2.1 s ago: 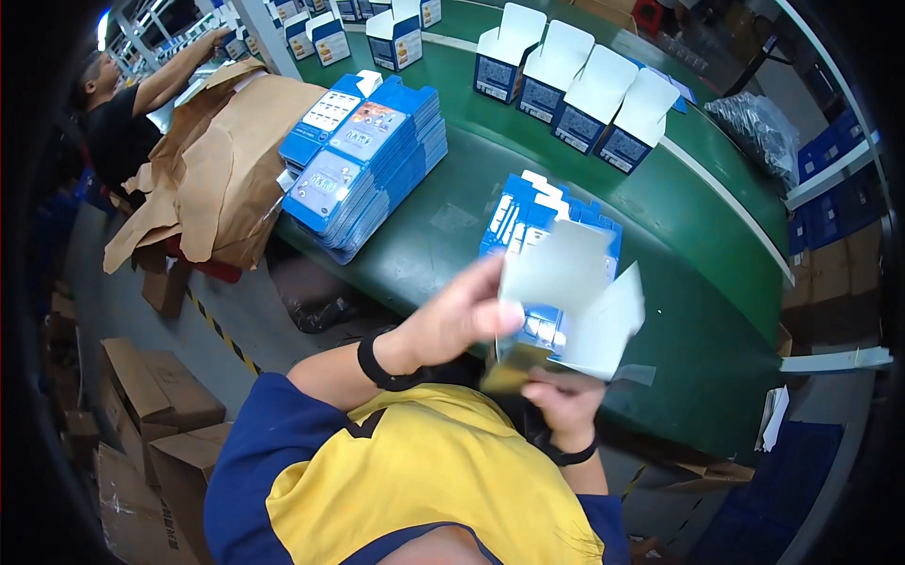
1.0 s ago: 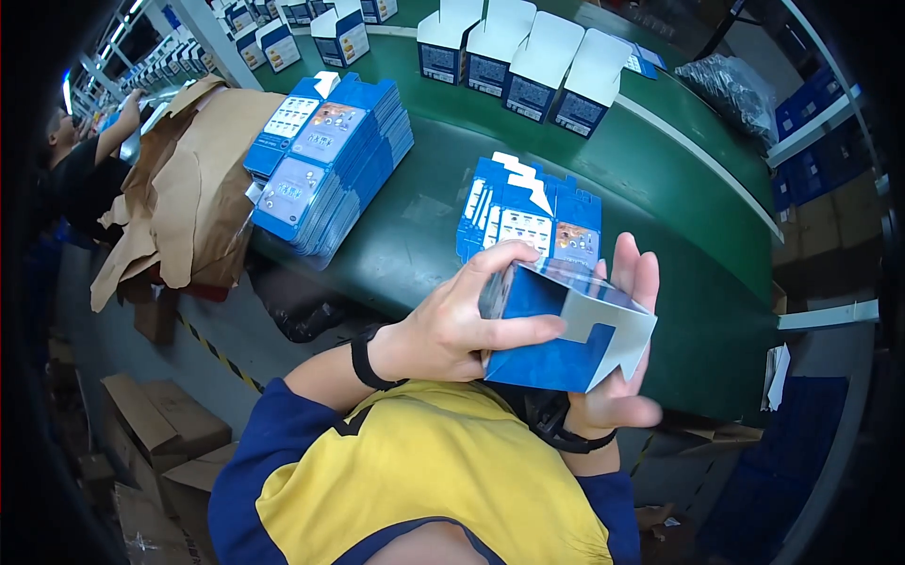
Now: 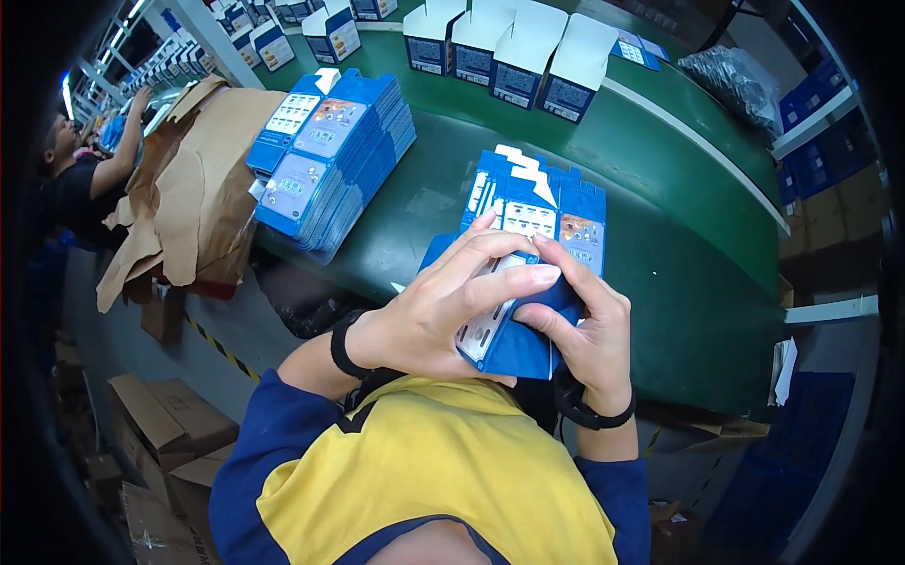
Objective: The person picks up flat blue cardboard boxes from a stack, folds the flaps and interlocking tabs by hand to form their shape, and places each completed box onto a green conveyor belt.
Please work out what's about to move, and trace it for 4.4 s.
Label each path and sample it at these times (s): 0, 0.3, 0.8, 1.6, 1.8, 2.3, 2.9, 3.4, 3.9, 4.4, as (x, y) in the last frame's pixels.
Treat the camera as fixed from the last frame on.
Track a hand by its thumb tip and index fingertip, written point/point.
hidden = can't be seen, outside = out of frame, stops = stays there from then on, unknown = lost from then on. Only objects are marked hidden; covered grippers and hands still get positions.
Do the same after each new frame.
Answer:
blue cardboard box: (512, 311) (554, 330) (584, 199) (591, 68) stops
blue cardboard box: (559, 223) (559, 223) (559, 223) (559, 245) (556, 250) (529, 260) (539, 308) (560, 305) (581, 303) (547, 293)
left hand: (514, 383)/(551, 278) (543, 365)/(569, 287) (524, 264)/(567, 274) (505, 215)/(486, 189) (512, 223)/(490, 196) (509, 244)/(500, 174) (506, 330)/(530, 209) (516, 306)/(525, 194) (528, 347)/(564, 325) (534, 351)/(550, 266)
right hand: (518, 321)/(542, 242) (664, 346)/(644, 215) (629, 219)/(600, 166) (602, 251)/(615, 231) (591, 276)/(608, 246) (476, 365)/(556, 269) (504, 398)/(636, 233) (569, 445)/(611, 238) (580, 331)/(663, 222) (542, 350)/(599, 270)

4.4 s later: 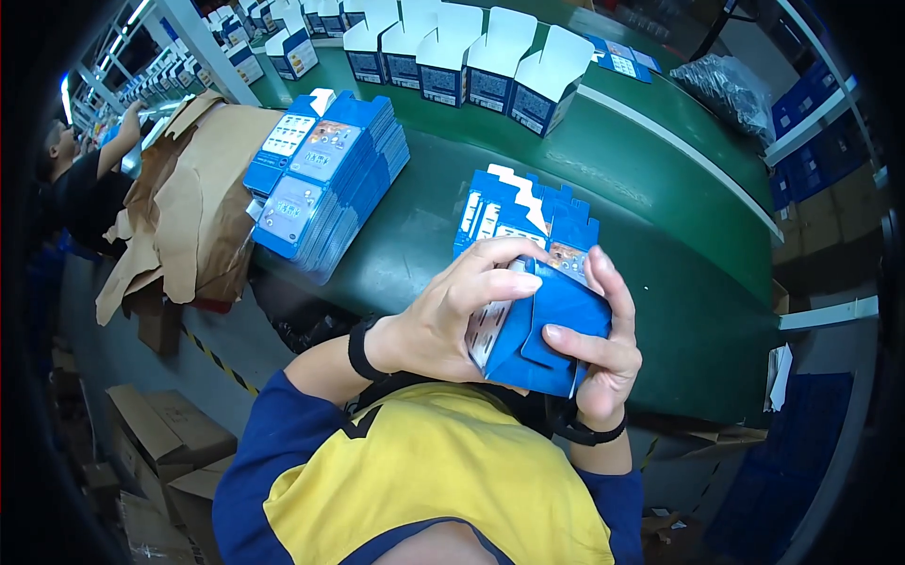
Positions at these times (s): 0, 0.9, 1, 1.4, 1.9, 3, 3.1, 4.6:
blue cardboard box: (540, 325) (531, 334) (532, 340) (553, 323) (546, 114) (517, 60) (507, 65) (507, 65)
blue cardboard box: (552, 233) (552, 233) (552, 233) (552, 233) (552, 233) (552, 233) (552, 233) (529, 261)
left hand: (529, 374)/(543, 297) (514, 384)/(574, 291) (510, 384)/(570, 291) (531, 377)/(566, 276) (490, 207)/(528, 167) (497, 226)/(495, 191) (497, 226)/(496, 190) (516, 227)/(492, 198)
right hand: (537, 373)/(591, 299) (550, 316)/(562, 250) (565, 308)/(575, 245) (636, 313)/(627, 219) (618, 160)/(635, 131) (561, 140)/(577, 96) (562, 141)/(566, 101) (570, 268)/(581, 243)

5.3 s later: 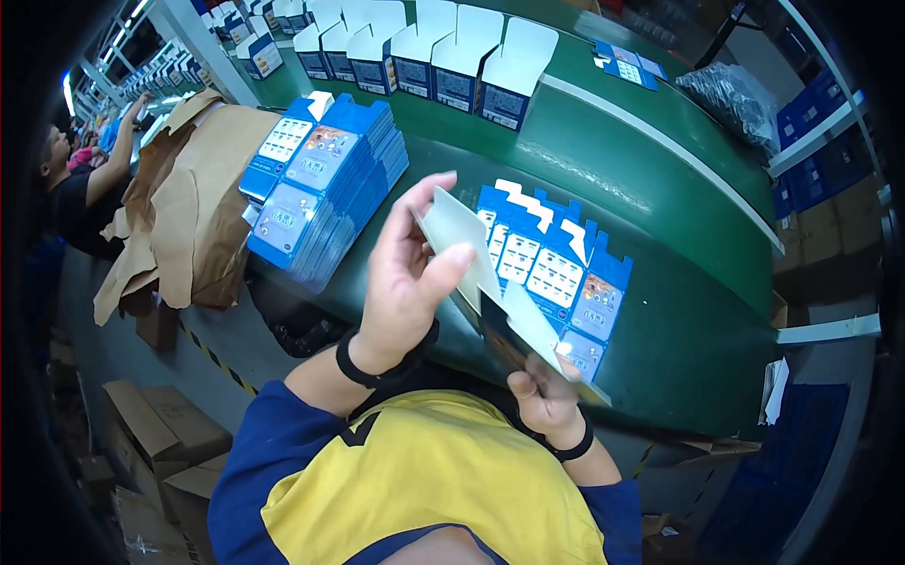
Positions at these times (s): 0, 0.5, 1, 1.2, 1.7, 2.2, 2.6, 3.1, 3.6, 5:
blue cardboard box: (502, 299) (565, 310) (526, 357) (537, 343) (538, 346) (508, 324) (513, 330) (550, 313) (608, 102) (557, 103)
blue cardboard box: (577, 290) (577, 290) (577, 290) (577, 290) (577, 290) (577, 290) (577, 290) (577, 290) (577, 290) (504, 346)
left hand: (475, 262)/(447, 186) (507, 401)/(533, 301) (492, 333)/(502, 272) (500, 356)/(520, 306) (515, 394)/(526, 365) (506, 390)/(532, 302) (498, 395)/(527, 267) (505, 401)/(558, 328) (515, 280)/(521, 220) (478, 332)/(490, 256)
right hand: (489, 383)/(525, 315) (512, 357)/(639, 267) (520, 428)/(586, 291) (536, 377)/(614, 280) (564, 360)/(613, 282) (528, 330)/(556, 269) (518, 325)/(538, 269) (645, 291)/(615, 230) (591, 141)/(647, 109) (493, 371)/(555, 306)

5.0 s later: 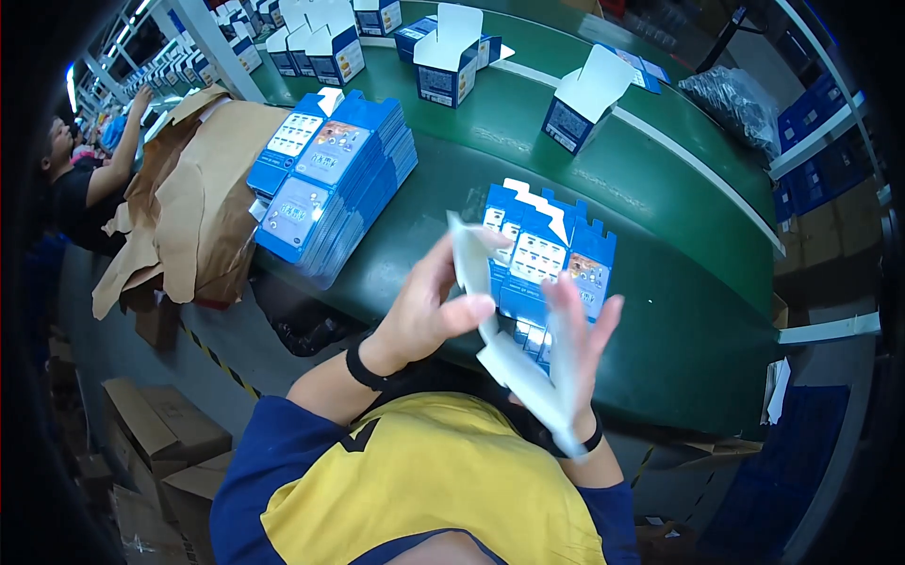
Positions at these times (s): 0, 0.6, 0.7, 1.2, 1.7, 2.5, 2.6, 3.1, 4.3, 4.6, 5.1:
blue cardboard box: (520, 339) (550, 353) (544, 338) (558, 346) (567, 327) (527, 325) (526, 323) (534, 343) (576, 95) stops
blue cardboard box: (563, 271) (563, 271) (563, 271) (563, 271) (563, 271) (563, 271) (563, 271) (563, 271) (563, 271) (581, 273) (591, 315)
left hand: (495, 324)/(503, 251) (517, 333)/(542, 269) (514, 318)/(528, 270) (516, 340)/(517, 261) (514, 370)/(550, 341) (527, 380)/(555, 314) (528, 381)/(569, 315) (515, 401)/(567, 281) (516, 247)/(506, 217) (529, 244)/(515, 230) (520, 260)/(526, 234)
right hand: (504, 367)/(569, 301) (543, 431)/(636, 268) (540, 449)/(609, 276) (541, 463)/(597, 290) (554, 364)/(623, 280) (546, 357)/(576, 300) (545, 341)/(571, 283) (542, 344)/(556, 281) (603, 192)/(626, 168) (608, 297)/(613, 286) (582, 334)/(598, 298)

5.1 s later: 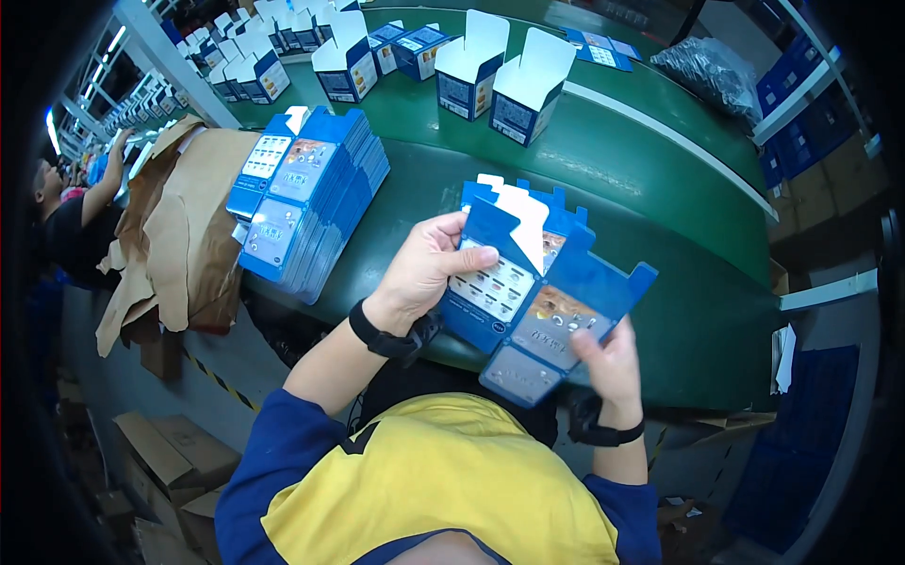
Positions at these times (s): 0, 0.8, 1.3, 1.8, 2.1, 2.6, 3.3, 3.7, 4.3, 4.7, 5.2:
blue cardboard box: (529, 90) (529, 90) (529, 90) (529, 90) (529, 90) (529, 90) (529, 90) (529, 90) (529, 90) (529, 90) (408, 62)
blue cardboard box: (540, 304) (484, 289) (546, 319) (524, 340) (532, 314) (531, 332) (508, 335) (537, 356) (551, 211) (521, 89) (492, 97)
left hand: (498, 256)/(503, 228) (460, 268)/(420, 219) (497, 412)/(548, 318) (486, 317)/(489, 236) (502, 348)/(520, 305) (507, 368)/(530, 350) (511, 393)/(526, 297) (532, 390)/(563, 307) (506, 269)/(542, 243) (499, 170)/(475, 101) (447, 117)/(449, 116)
right hand: (570, 323)/(583, 286) (474, 365)/(541, 267) (487, 370)/(620, 237) (503, 453)/(591, 273) (535, 380)/(603, 262) (557, 344)/(593, 270) (509, 332)/(525, 261) (594, 340)/(592, 245) (580, 213)/(570, 179) (516, 123)/(576, 72) (518, 89)/(525, 60)

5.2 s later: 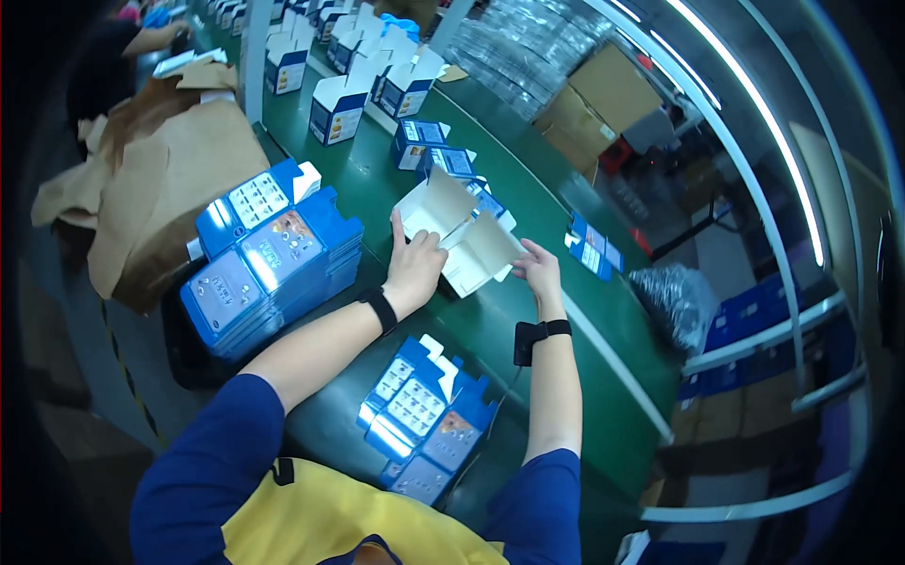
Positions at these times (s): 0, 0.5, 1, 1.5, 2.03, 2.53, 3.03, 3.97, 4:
blue cardboard box: (450, 164) (450, 164) (450, 164) (521, 252) (503, 245) (499, 244) (506, 226) (461, 216) (461, 216)
blue cardboard box: (486, 203) (486, 203) (485, 202) (542, 291) (530, 280) (537, 265) (533, 257) (492, 246) (492, 246)
blue cardboard box: (436, 212) (413, 216) (419, 213) (421, 201) (441, 178) (437, 181) (432, 168) stops
blue cardboard box: (481, 254) (492, 265) (507, 254) (495, 238) (501, 206) (498, 199) (473, 202) stops
left hand: (434, 262)/(436, 262) (433, 274)/(436, 272) (444, 276)/(439, 264) (436, 248)/(437, 244) (452, 218)/(459, 205) (458, 213)/(460, 196) (478, 273)/(479, 247) (304, 407)/(309, 401) (305, 405)/(309, 399)
right hand: (507, 262)/(529, 234) (499, 207)/(508, 189) (482, 182)/(483, 186) (529, 286)/(535, 285) (511, 286)/(507, 262) (523, 277)/(512, 265) (515, 272)/(502, 247) (608, 293)/(615, 279) (631, 339)/(636, 324)

